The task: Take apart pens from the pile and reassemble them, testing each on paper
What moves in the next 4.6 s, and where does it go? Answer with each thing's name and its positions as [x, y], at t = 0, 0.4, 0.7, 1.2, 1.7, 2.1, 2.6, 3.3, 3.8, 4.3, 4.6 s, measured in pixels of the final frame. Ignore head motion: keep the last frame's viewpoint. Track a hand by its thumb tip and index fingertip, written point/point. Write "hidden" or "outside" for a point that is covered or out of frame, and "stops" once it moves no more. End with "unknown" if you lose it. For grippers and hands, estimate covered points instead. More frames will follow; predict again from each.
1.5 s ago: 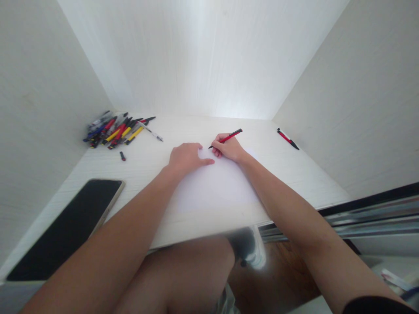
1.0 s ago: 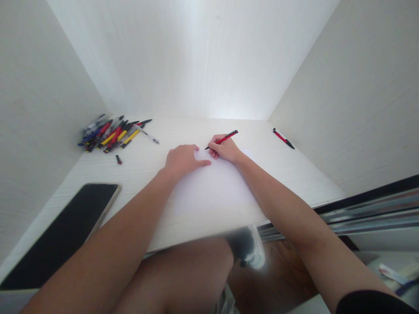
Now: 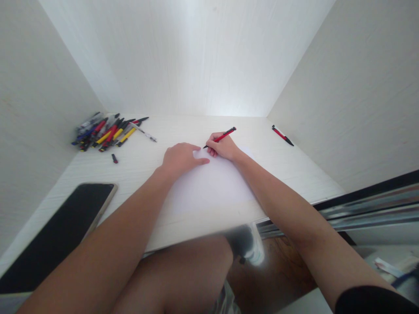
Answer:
red and black pen: [221, 137] [221, 137] [221, 137] [221, 137] [222, 136] [222, 136] [222, 136] [263, 111] [278, 112] [253, 119] [253, 131]
right hand: [208, 144]/[209, 147] [209, 144]/[210, 147] [209, 144]/[210, 147] [209, 143]/[211, 147] [210, 143]/[212, 146] [210, 143]/[211, 146] [210, 143]/[214, 145] [266, 98]/[265, 107] [299, 98]/[281, 116] [251, 122]/[248, 122] [256, 136]/[253, 134]

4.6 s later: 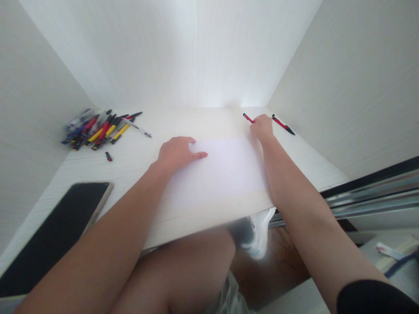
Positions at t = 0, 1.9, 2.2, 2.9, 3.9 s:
red and black pen: [252, 121] [280, 125] [283, 127] stops
left hand: [206, 153]/[194, 143] [206, 150]/[196, 141] [191, 143]/[188, 138] [174, 154]/[170, 154] [180, 150]/[170, 149]
right hand: [256, 126]/[252, 125] [275, 131]/[277, 137] unknown

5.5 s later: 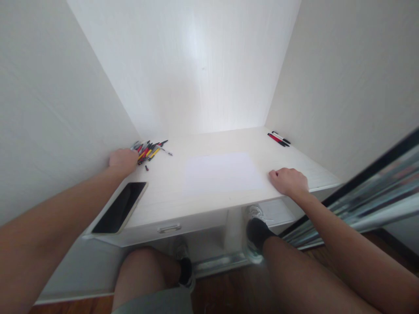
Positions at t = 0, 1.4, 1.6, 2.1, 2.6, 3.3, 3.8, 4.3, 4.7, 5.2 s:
blue pen with black grip: hidden [157, 119] [211, 157] [234, 156] [236, 155] [236, 158] [212, 152] [220, 155] [231, 152] [229, 153]
black pen clicker piece: hidden hidden hidden hidden hidden hidden hidden hidden [210, 165] [211, 156]
left hand: [135, 157]/[134, 160] [152, 121]/[150, 123] [200, 167]/[199, 165] [228, 172]/[229, 174] [231, 170]/[230, 179] [228, 173]/[225, 181] [212, 159]/[209, 172] [213, 161]/[209, 173] [215, 172]/[215, 184] [214, 161]/[218, 167]
right hand: [274, 173]/[281, 178] [275, 173]/[281, 177] [277, 174]/[283, 179] [278, 174]/[284, 180] [279, 175]/[284, 184] [217, 159]/[227, 174] unknown

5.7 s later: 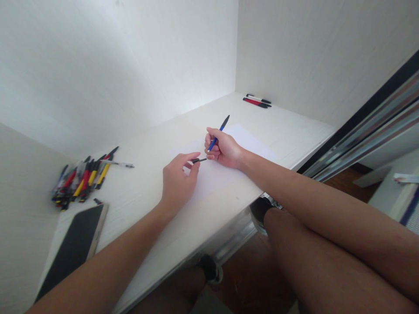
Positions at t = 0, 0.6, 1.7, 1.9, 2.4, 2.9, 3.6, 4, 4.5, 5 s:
blue pen with black grip: [218, 134] [217, 134] [210, 145] [210, 147] [210, 151] [208, 158] [206, 157] [205, 155] [194, 153] [193, 152]
black pen clicker piece: [199, 160] [203, 168] stops
left hand: [196, 164]/[200, 155] [201, 168]/[201, 161] [205, 162]/[200, 166] [202, 159]/[199, 168] [192, 156]/[196, 168] [203, 160]/[197, 177] [197, 155]/[190, 177] [196, 152]/[190, 176] [193, 150]/[190, 152] [191, 150]/[192, 154]
right hand: [206, 129]/[212, 141] [201, 135]/[208, 142] [215, 146]/[212, 145] [213, 147]/[211, 147] [200, 151]/[209, 154] [200, 153]/[210, 159] [201, 148]/[210, 155] [200, 147]/[209, 151] [198, 154]/[198, 155] [198, 152]/[197, 155]

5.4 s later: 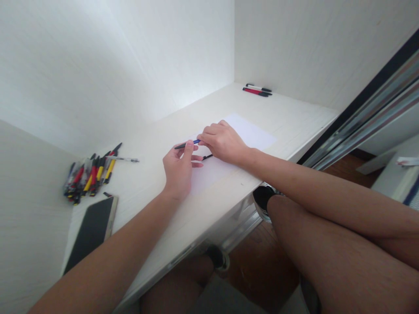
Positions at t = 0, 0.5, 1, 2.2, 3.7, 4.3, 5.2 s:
blue pen with black grip: [195, 142] [193, 144] [190, 142] [209, 130] [210, 132] [206, 132] [207, 130]
left hand: [193, 138]/[193, 145] [187, 137]/[190, 146] [182, 136]/[186, 146] [195, 142]/[198, 151] [201, 147]/[203, 157] [189, 138]/[196, 160] [191, 138]/[201, 160]
right hand: [201, 141]/[201, 145] [197, 142]/[205, 149] [197, 136]/[205, 146] [212, 106]/[214, 123] [216, 103]/[216, 122] [217, 101]/[213, 121] [220, 100]/[214, 121]

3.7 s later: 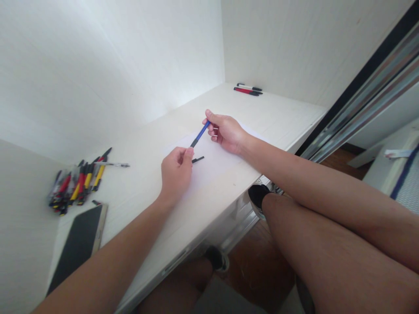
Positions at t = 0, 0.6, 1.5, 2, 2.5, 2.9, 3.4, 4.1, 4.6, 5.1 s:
left hand: [192, 148]/[194, 159] [178, 140]/[187, 162] [180, 140]/[192, 162] [186, 146]/[192, 159] [185, 141]/[193, 157] [193, 147]/[194, 159] [185, 142]/[199, 167] [188, 144]/[197, 160] [197, 151]/[190, 150] [188, 145]/[195, 160]

